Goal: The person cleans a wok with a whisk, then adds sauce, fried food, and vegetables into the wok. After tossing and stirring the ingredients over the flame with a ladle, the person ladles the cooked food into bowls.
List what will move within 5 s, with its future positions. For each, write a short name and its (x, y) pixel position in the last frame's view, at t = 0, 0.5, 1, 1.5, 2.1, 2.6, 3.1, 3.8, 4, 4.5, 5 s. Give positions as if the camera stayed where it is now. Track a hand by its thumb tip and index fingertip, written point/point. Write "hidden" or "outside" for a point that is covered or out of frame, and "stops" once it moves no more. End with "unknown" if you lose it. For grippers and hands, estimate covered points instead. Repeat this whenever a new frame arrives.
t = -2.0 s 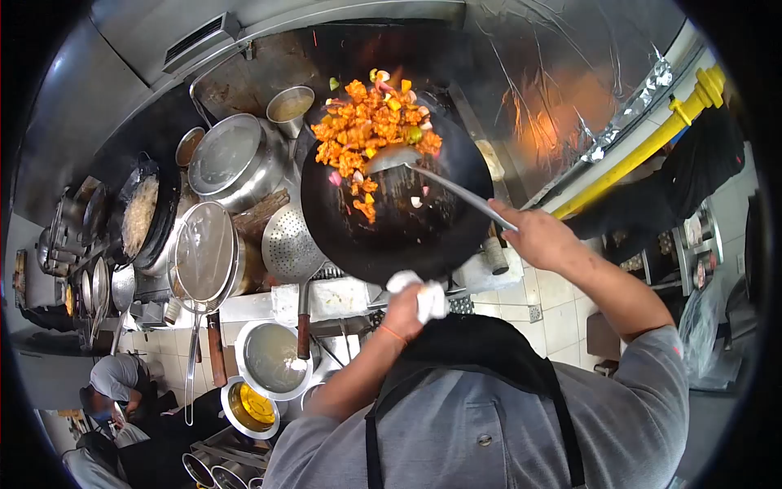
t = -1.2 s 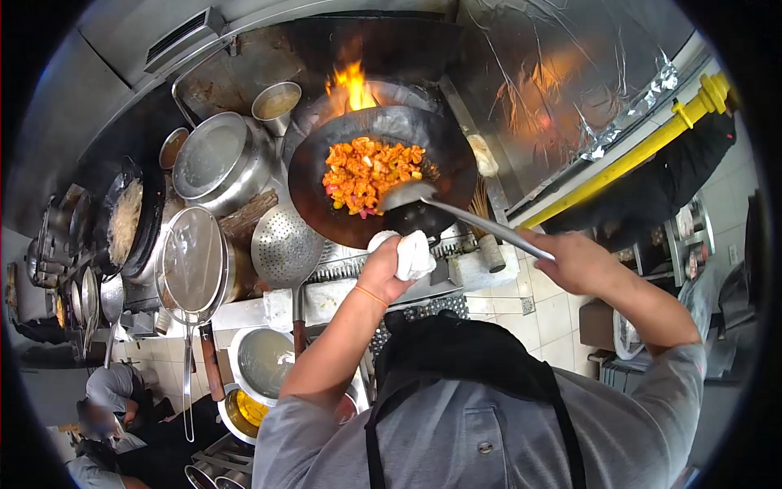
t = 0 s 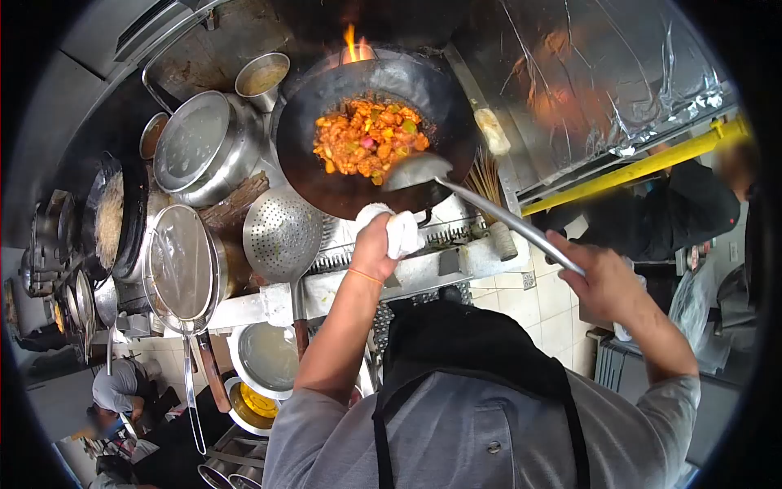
black wok: (375, 139) (382, 148) (395, 171) (394, 169) (386, 158) (405, 214) (410, 222) stops
long-handled metal ladle: (480, 204) (483, 209) (473, 180) (460, 160) (458, 176) (547, 248) (496, 367) (381, 426) (386, 438) (383, 430) (389, 445)
white cloth: (398, 232) (415, 238) (431, 290) (430, 295) (421, 287) (442, 329) (457, 424) outside stops
left hand: (391, 213)/(399, 214) (410, 213)/(417, 213) (425, 270)/(431, 266) (425, 275)/(430, 272) (417, 270)/(421, 264) (438, 312)/(444, 311) (458, 422)/(460, 405) outside/(439, 486) stops
right hand: (568, 275)/(555, 230) (560, 268)/(547, 227) (547, 243)/(535, 202) (528, 225)/(517, 183) (531, 244)/(520, 205) (604, 309)/(599, 274) (555, 385)/(536, 357) (409, 426)/(397, 415) (411, 438)/(402, 432) (415, 430)/(401, 422) (413, 441)/(413, 438)

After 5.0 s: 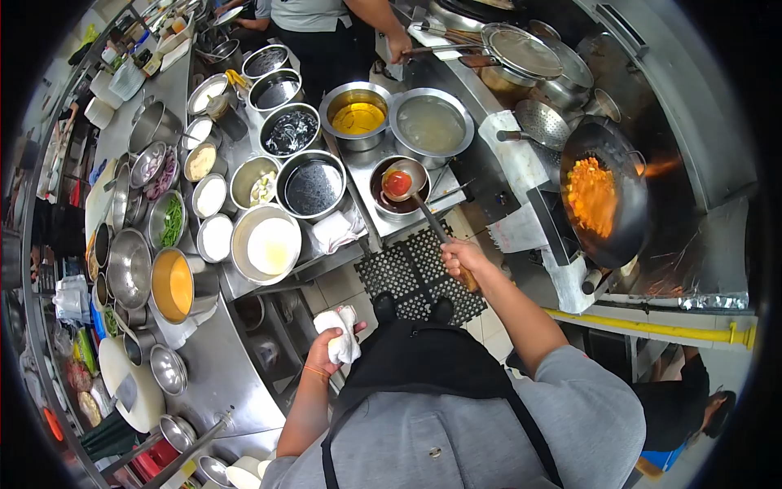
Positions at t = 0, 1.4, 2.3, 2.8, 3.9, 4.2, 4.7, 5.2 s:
black wok: (604, 193) (604, 193) (607, 200) (621, 184) (617, 177) stops
long-handled metal ladle: (430, 220) (439, 228) (653, 236) (636, 236) (644, 215) (559, 215) (334, 274) (333, 283)
white cloth: (340, 334) (347, 322) (567, 251) (610, 221) (542, 249) (372, 315) (278, 302) (278, 293)
left hand: (341, 330)/(347, 313) (348, 318)/(353, 305) (571, 236)/(577, 247) (615, 211)/(620, 217) (553, 241)/(544, 245) (375, 308)/(374, 303) (270, 290)/(266, 290) (267, 280)/(262, 276)
right hand: (442, 245)/(445, 244) (456, 251)/(460, 257) (646, 291)/(657, 268) (621, 269)/(634, 260) (629, 248)/(635, 240) (590, 281)/(575, 260) (394, 314)/(378, 283) (394, 328)/(378, 295)

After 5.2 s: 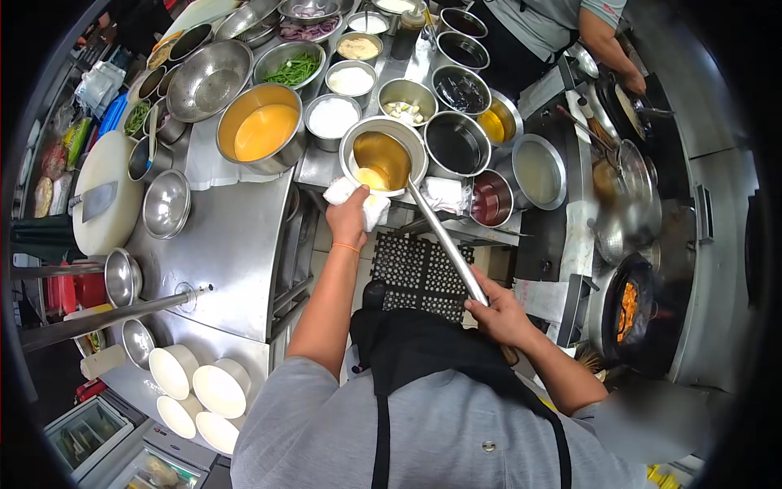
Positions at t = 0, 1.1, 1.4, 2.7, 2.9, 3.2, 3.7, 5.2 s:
black wok: (631, 309) (631, 309) (637, 310) (628, 314) (630, 311) (615, 311) (629, 315) (613, 314)
long-handled metal ladle: (440, 232) (652, 345) (650, 341) (649, 355) (648, 357) (653, 341) (649, 345) (653, 348)
white cloth: (363, 204) (587, 314) (632, 317) (615, 320) (626, 321) (595, 319) (616, 319) (594, 324)
left hand: (366, 186)/(358, 178) (596, 305)/(593, 311) (635, 315)/(636, 321) (620, 317)/(619, 323) (632, 319)/(633, 324) (603, 316)/(601, 321) (620, 320)/(620, 325) (603, 322)/(601, 327)
right hand: (470, 303)/(471, 268) (638, 373)/(640, 358) (633, 367)/(639, 361) (635, 383)/(644, 374) (638, 393)/(643, 381) (638, 366)/(646, 359) (639, 369)/(643, 361) (638, 374)/(644, 368)

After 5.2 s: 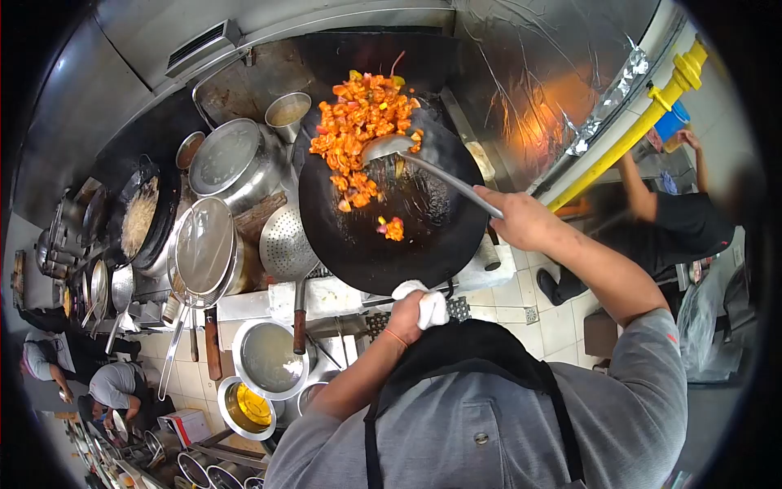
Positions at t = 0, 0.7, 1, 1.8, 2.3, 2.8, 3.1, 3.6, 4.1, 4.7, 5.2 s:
black wok: (393, 202) (395, 205) (384, 178) (383, 167) (378, 159) (378, 155) (383, 163) (381, 174) (377, 167) (382, 175) (389, 189)
long-handled metal ladle: (445, 177) (437, 185) (466, 220) (443, 203) (471, 215) (463, 212) (432, 194) (457, 215) (459, 215) (441, 197) (431, 178)
white cloth: (426, 304) (428, 299) (407, 240) (404, 242) (397, 228) (397, 225) (406, 240) (404, 241) (395, 242) (400, 256) (411, 295)
left hand: (419, 281)/(425, 278) (419, 277)/(426, 274) (404, 221)/(410, 223) (401, 229)/(411, 229) (394, 209)/(400, 210) (398, 209)/(406, 209) (404, 232)/(411, 230) (397, 224)/(405, 223) (394, 228)/(400, 229) (395, 241)/(401, 242) (402, 269)/(410, 266)
right hand: (502, 222)/(486, 189) (495, 227)/(477, 194) (531, 249)/(504, 220) (506, 234)/(481, 207) (537, 260)/(515, 222) (530, 259)/(511, 224) (493, 233)/(472, 203) (523, 250)/(497, 217) (527, 256)/(506, 219) (508, 243)/(486, 208) (489, 223)/(476, 191)

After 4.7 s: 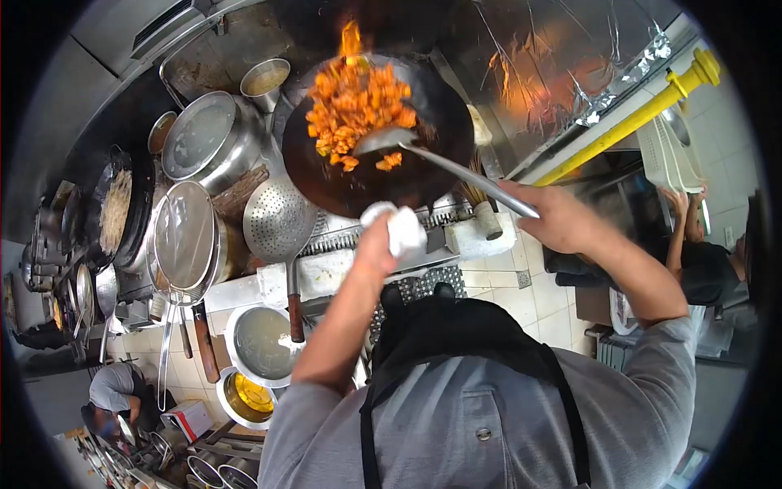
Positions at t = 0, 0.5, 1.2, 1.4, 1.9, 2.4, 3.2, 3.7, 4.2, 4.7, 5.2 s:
black wok: (379, 142) (385, 152) (386, 160) (390, 147) (407, 171) (448, 175) (413, 190) (492, 265) (575, 406) (629, 427) (640, 439)
long-handled metal ladle: (452, 167) (438, 144) (450, 137) (488, 133) (466, 200) (430, 260) (461, 254) (485, 261) (560, 341) (592, 413) (605, 457)
white cloth: (402, 231) (413, 271) (410, 277) (388, 225) (396, 276) (408, 314) (414, 314) (418, 310) (439, 417) (515, 427) (561, 413)
left hand: (395, 215)/(403, 216) (403, 243)/(411, 240) (399, 245)/(408, 242) (383, 210)/(393, 214) (393, 257)/(403, 262) (410, 300)/(413, 297) (415, 296)/(420, 296) (421, 294)/(428, 295) (444, 401)/(450, 399) (522, 417)/(525, 418) (567, 411)/(565, 414)
right hand: (529, 220)/(504, 180) (504, 196)/(489, 161) (521, 189)/(508, 158) (537, 169)/(527, 160) (496, 209)/(501, 223) (449, 292)/(443, 275) (481, 282)/(476, 293) (495, 308)/(495, 303) (565, 369)/(559, 371) (586, 435)/(579, 434) (583, 479)/(580, 480)

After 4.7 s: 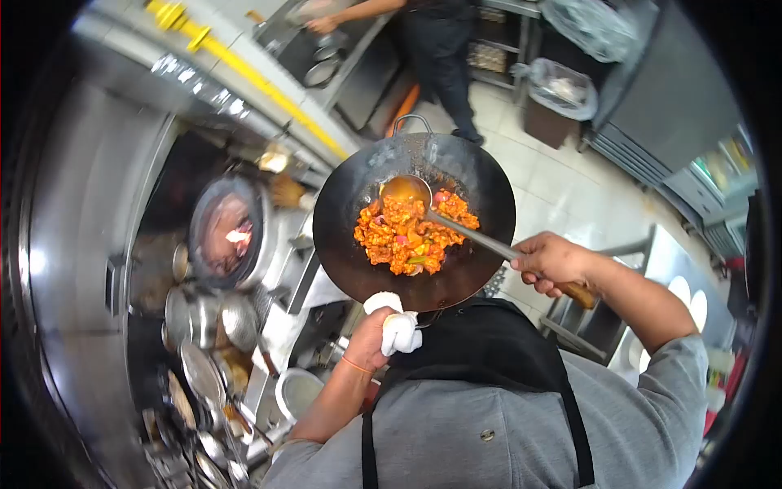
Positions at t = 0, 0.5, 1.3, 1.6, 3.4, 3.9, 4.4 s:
black wok: (414, 222) (543, 204) (602, 223) (606, 226) (262, 265) (254, 250) (249, 250)
long-handled metal ladle: (479, 238) (618, 254) (644, 289) (645, 287) (240, 237) (268, 204) (348, 373)
white cloth: (397, 328) (479, 267) (533, 236) (541, 246) (299, 312) (291, 295) (478, 388)
left hand: (395, 314)/(404, 312) (486, 259)/(492, 262) (546, 232)/(548, 238) (552, 239)/(555, 246) (289, 306)/(292, 301) (273, 289)/(286, 285) (468, 393)/(471, 392)
right hand: (515, 264)/(511, 270) (617, 308)/(612, 313) (611, 336)/(611, 333) (612, 349)/(632, 339) (291, 243)/(272, 224) (315, 202)/(307, 202) (367, 304)/(356, 324)

